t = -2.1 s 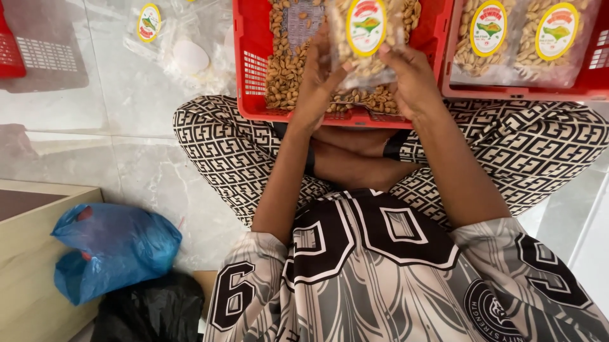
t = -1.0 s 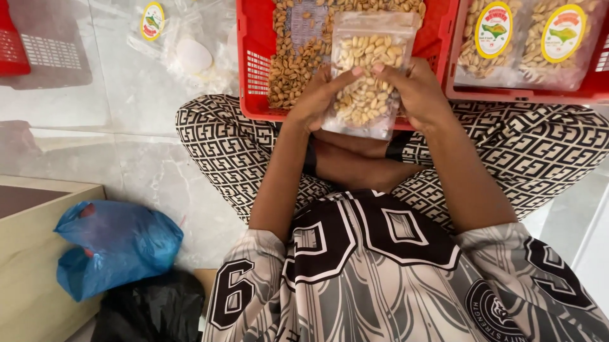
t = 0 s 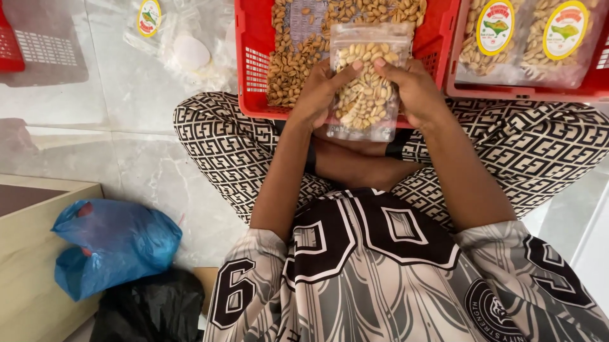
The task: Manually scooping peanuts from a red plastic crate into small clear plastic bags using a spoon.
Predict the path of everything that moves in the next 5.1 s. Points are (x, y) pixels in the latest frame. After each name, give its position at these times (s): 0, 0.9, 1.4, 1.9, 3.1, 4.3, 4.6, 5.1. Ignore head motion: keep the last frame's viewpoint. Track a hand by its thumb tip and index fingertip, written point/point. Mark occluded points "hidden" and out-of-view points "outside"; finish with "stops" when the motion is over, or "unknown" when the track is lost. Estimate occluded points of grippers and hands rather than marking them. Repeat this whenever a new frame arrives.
filled clear peanut bag with yellow label: (367, 83) (388, 58) (376, 37) (380, 39) (369, 76) (375, 61) (369, 59) (369, 50)
left hand: (363, 64)/(362, 61) (374, 100)/(364, 47) (368, 79)/(355, 35) (364, 76)/(362, 82) (359, 66)/(366, 64) (370, 89)/(359, 47) (370, 85)/(356, 38) (355, 47)/(358, 25)
right hand: (373, 62)/(369, 70) (406, 37)/(395, 37) (369, 68)/(371, 56) (368, 72)/(374, 59) (372, 61)/(370, 55) (375, 53)/(375, 52) (365, 66)/(375, 45) (382, 42)/(365, 30)

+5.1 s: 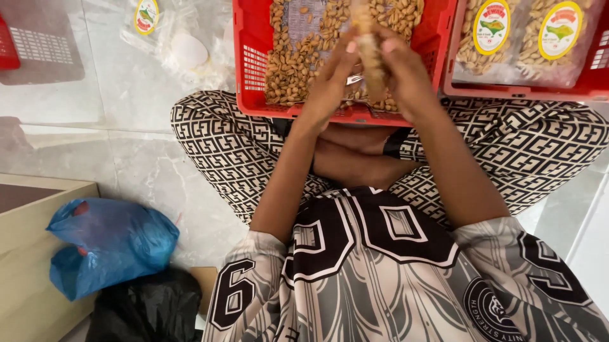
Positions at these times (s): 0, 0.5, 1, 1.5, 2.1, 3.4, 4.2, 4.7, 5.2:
filled clear peanut bag with yellow label: (367, 49) (357, 64) (360, 89) (364, 57) (365, 55) (370, 67) outside hidden hidden
left hand: (354, 46)/(356, 25) (347, 62)/(348, 59) (354, 75)/(353, 60) (363, 87)/(363, 80) (362, 100)/(362, 76) (379, 70)/(367, 77) (330, 53)/(363, 66) (343, 52)/(366, 61) (351, 70)/(360, 78)
right hand: (380, 41)/(363, 29) (371, 61)/(362, 57) (363, 77)/(351, 73) (364, 66)/(359, 59) (369, 53)/(357, 63) (384, 48)/(378, 58) outside unknown

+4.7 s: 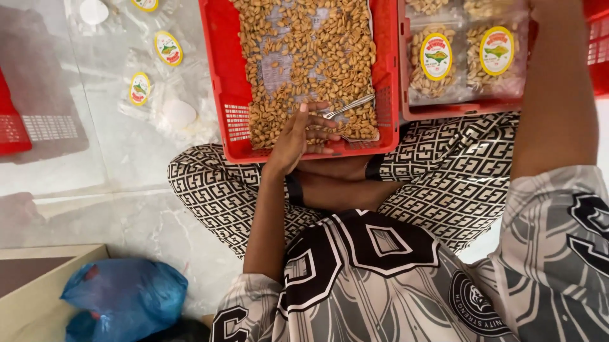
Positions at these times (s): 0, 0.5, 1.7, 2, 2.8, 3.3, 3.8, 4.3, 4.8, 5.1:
clear zip bag with yellow label: (145, 4) (145, 4) (145, 4) (145, 4) (162, 34) (299, 115) (302, 96) (325, 86) (316, 88) (314, 88)
left hand: (305, 105)/(330, 106) (317, 117)/(328, 121) (177, 72)/(159, 45) (168, 53)/(153, 18) (165, 60)/(165, 55) (261, 129)/(261, 131) (245, 138)/(249, 100) (305, 114)/(305, 101) (316, 115)/(312, 100) (318, 115)/(313, 101)

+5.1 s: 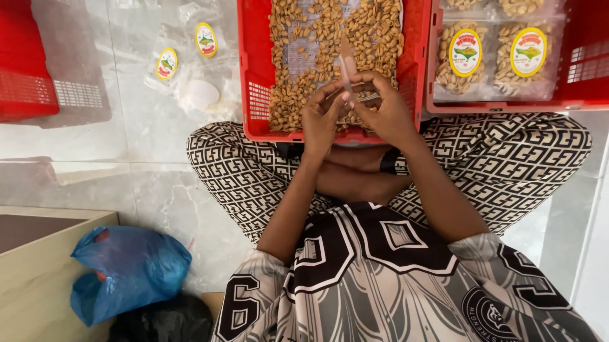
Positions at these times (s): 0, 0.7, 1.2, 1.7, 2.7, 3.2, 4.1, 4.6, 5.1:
clear zip bag with yellow label: (347, 66) (346, 66) (347, 69) (347, 69) (347, 69) (342, 81) (343, 76) (321, 77) (327, 91)
left hand: (347, 93)/(344, 80) (349, 96)/(347, 82) (341, 97)/(348, 88) (343, 97)/(347, 85) (347, 101)/(343, 102) (350, 105)/(346, 107) (342, 123)/(348, 67) (354, 98)/(353, 62) (344, 99)/(338, 75)
right hand: (349, 103)/(352, 78) (352, 99)/(350, 79) (350, 100)/(351, 82) (348, 100)/(351, 80) (349, 101)/(353, 93) (373, 90)/(378, 89) (353, 101)/(357, 90) (356, 96)/(349, 81) (334, 110)/(346, 94)

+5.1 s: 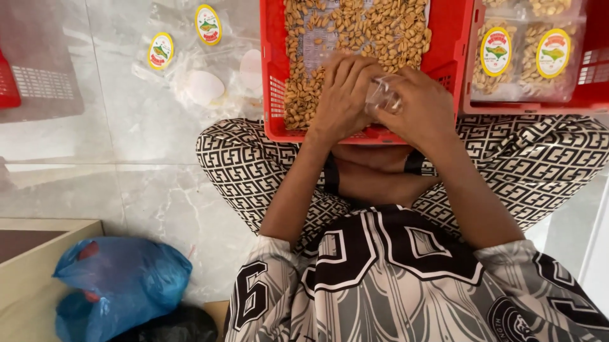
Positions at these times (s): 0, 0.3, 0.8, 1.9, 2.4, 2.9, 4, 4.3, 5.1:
clear zip bag with yellow label: (366, 87) (363, 83) (338, 72) (308, 59) (330, 62) (337, 63) (328, 60) (329, 60) (333, 61)
metal spoon: hidden hidden (368, 94) (368, 100) (411, 61) (395, 31) hidden hidden (422, 60)
left hand: (382, 96)/(381, 71) (389, 98)/(363, 63) (364, 85)/(334, 45) (325, 70)/(291, 35) (347, 76)/(319, 37) (352, 80)/(323, 38) (352, 70)/(318, 36) (346, 72)/(312, 36) (349, 75)/(318, 36)
right hand: (370, 108)/(384, 92) (396, 70)/(400, 63) (391, 105)/(386, 101) (381, 97)/(368, 97) (452, 58)/(432, 56) (443, 44)/(415, 35) (403, 60)/(373, 51) (399, 102)/(368, 97) (462, 58)/(432, 59)

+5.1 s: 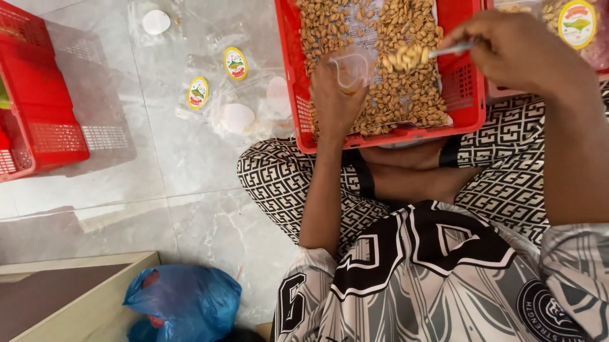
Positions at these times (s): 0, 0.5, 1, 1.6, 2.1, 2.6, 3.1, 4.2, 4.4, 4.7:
clear zip bag with yellow label: (350, 72) (357, 77) (344, 70) (331, 73) (350, 71) (363, 79) (367, 90) (349, 54) (337, 56) (341, 58)
metal spoon: (436, 53) (385, 54) (386, 99) (387, 111) (425, 55) (393, 87) (379, 84) (452, 20) (412, 65) (373, 105)
left hand: (367, 83)/(333, 53) (369, 88)/(342, 55) (366, 79)/(331, 52) (353, 71)/(314, 50) (362, 78)/(342, 51) (378, 91)/(358, 63) (390, 100)/(366, 67) (325, 75)/(327, 67) (315, 73)/(324, 65) (317, 75)/(325, 65)
right hand: (476, 44)/(445, 51) (437, 58)/(401, 48) (417, 112)/(393, 105) (407, 111)/(382, 111) (468, 59)/(436, 52) (398, 95)/(393, 86) (382, 87)/(381, 80) (533, 15)/(533, 10) (436, 57)/(440, 56) (380, 106)/(381, 106)

